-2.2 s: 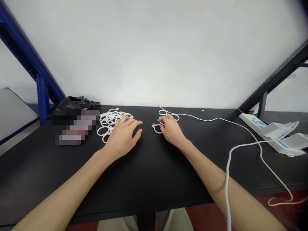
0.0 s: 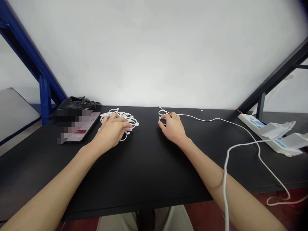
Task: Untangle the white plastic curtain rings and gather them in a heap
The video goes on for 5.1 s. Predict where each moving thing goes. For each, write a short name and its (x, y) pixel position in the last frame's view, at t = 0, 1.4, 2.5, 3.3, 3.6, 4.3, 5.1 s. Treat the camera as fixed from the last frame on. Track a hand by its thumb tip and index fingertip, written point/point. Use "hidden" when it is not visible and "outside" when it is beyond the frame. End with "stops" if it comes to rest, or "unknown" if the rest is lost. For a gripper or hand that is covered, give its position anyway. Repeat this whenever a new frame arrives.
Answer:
white plastic curtain ring: (163, 120) (142, 124) (134, 129) hidden hidden hidden hidden
white plastic curtain ring: (174, 117) (174, 117) (171, 118) (143, 131) (139, 124) (133, 130) hidden
white plastic curtain ring: (162, 112) (162, 112) (162, 112) (162, 112) (162, 112) (163, 114) (142, 122)
left hand: (130, 126)/(132, 129) (143, 132)/(142, 132) (136, 138)/(134, 135) (146, 136)/(145, 127) (141, 126)/(139, 118) (125, 111)/(121, 109) (144, 128)/(146, 117)
right hand: (160, 122)/(162, 118) (147, 123)/(144, 125) (170, 120)/(169, 116) (144, 126)/(146, 128) (147, 121)/(146, 118) (161, 119)/(161, 116) (149, 126)/(139, 126)

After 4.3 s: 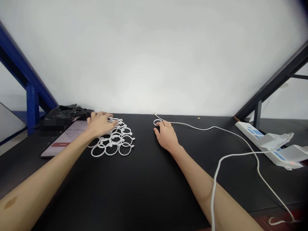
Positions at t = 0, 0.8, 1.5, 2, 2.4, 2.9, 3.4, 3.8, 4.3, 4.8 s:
white plastic curtain ring: (158, 123) (132, 135) (131, 138) (131, 140) (132, 138) (132, 138) (130, 135) (126, 142) stops
left hand: (118, 120)/(114, 117) (135, 141)/(138, 129) (135, 142)/(134, 130) (136, 144)/(135, 135) (136, 143)/(133, 132) (135, 143)/(134, 132) (133, 140)/(132, 130) (118, 125)/(117, 118) (114, 142)/(115, 131) (110, 161)/(112, 145)
right hand: (156, 128)/(156, 124) (140, 139)/(130, 139) (139, 139)/(134, 133) (139, 139)/(134, 136) (141, 136)/(136, 135) (141, 137)/(136, 135) (141, 137)/(137, 131) (151, 135)/(151, 133) (154, 143)/(153, 142) (160, 165)/(158, 153)

